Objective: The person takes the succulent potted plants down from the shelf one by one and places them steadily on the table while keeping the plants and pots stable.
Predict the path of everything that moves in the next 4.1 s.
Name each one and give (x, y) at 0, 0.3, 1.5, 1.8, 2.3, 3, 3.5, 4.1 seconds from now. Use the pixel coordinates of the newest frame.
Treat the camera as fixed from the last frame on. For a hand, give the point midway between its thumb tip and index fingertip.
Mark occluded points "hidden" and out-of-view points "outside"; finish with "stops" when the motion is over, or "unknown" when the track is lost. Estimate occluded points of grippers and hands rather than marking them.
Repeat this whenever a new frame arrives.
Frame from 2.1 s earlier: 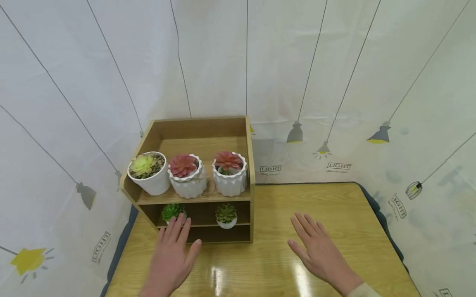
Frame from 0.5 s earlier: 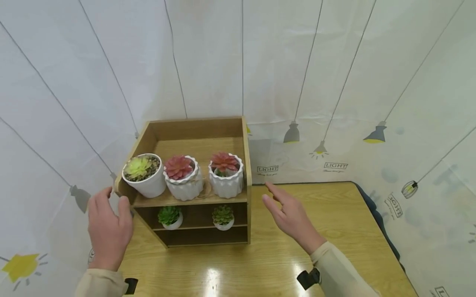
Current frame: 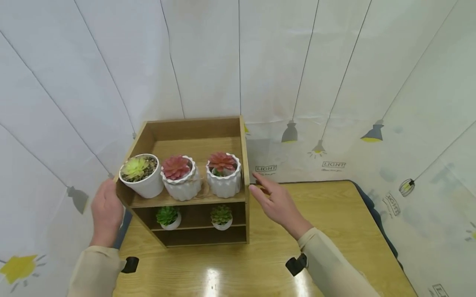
yellow-green succulent in smooth white pot: (142, 175) (142, 175) (142, 174) (143, 174) (146, 174) (148, 174) (151, 174) (153, 173)
pink-red succulent in ribbed white pot with twine: (181, 177) (181, 177) (181, 176) (183, 176) (185, 176) (187, 176) (190, 176) (192, 175)
left hand: (122, 180) (124, 172) (128, 172) (129, 175) (131, 172) (133, 169) stops
right hand: (251, 177) (246, 167) (244, 158) (245, 158) (246, 159) (248, 158) (248, 158) (252, 160)

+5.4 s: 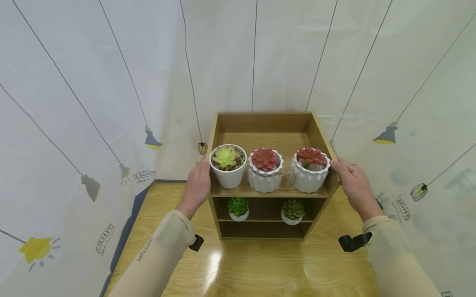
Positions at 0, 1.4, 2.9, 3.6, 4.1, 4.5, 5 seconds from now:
yellow-green succulent in smooth white pot: (228, 165) (228, 165) (229, 164) (228, 166) (227, 170) (227, 173) (227, 180)
left hand: (209, 156) (210, 155) (233, 158) (233, 160) (232, 165) (232, 168) (233, 177)
right hand: (328, 156) (333, 170) stops

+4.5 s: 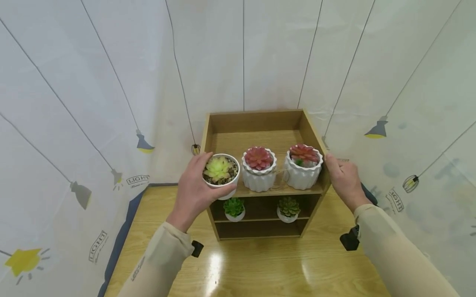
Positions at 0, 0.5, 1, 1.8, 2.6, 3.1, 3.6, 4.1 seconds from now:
yellow-green succulent in smooth white pot: (221, 174) (221, 181) (218, 192) (215, 212) (222, 229) (223, 236) (224, 239) (226, 243)
left hand: (226, 168) (227, 177) (223, 188) (221, 207) (227, 224) (227, 230) (227, 232) (229, 236)

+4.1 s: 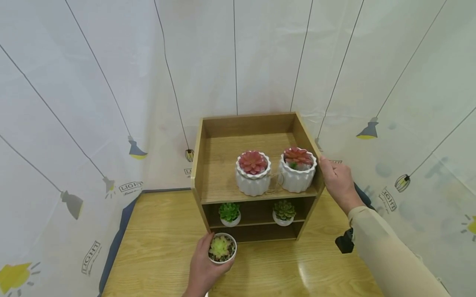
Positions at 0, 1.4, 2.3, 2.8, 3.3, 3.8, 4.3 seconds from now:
left hand: (225, 242) (229, 245) (228, 244) (231, 237) (232, 216) (235, 198) (241, 181)

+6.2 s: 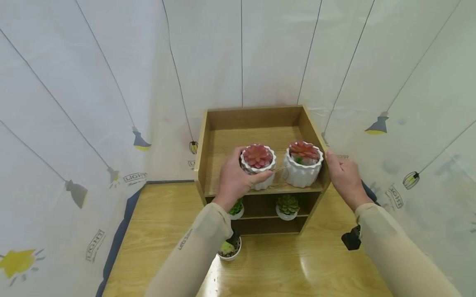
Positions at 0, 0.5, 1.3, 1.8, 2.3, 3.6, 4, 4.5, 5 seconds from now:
pink-red succulent in ribbed white pot with twine: (258, 166) (258, 165) (258, 166) (258, 168) (257, 170) (255, 176) (254, 177) (254, 180) (254, 182)
left hand: (261, 160) (261, 161) (261, 161) (261, 165) (260, 167) (259, 173) (259, 174) (258, 177) (258, 179)

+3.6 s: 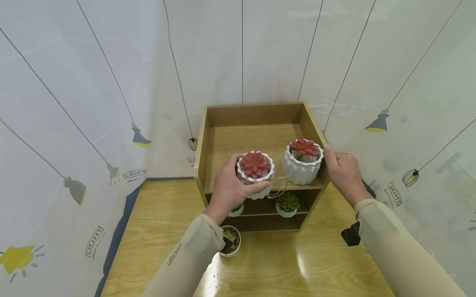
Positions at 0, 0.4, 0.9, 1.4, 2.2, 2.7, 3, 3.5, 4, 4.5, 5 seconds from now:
pink-red succulent in ribbed white pot with twine: (255, 173) (255, 175) (254, 177) (254, 180) (255, 188) (255, 193) (256, 197) (258, 203) (257, 209) (259, 216) (259, 221)
left hand: (259, 170) (259, 172) (258, 174) (258, 177) (259, 185) (258, 191) (259, 194) (261, 200) (262, 206) (261, 212) (262, 217)

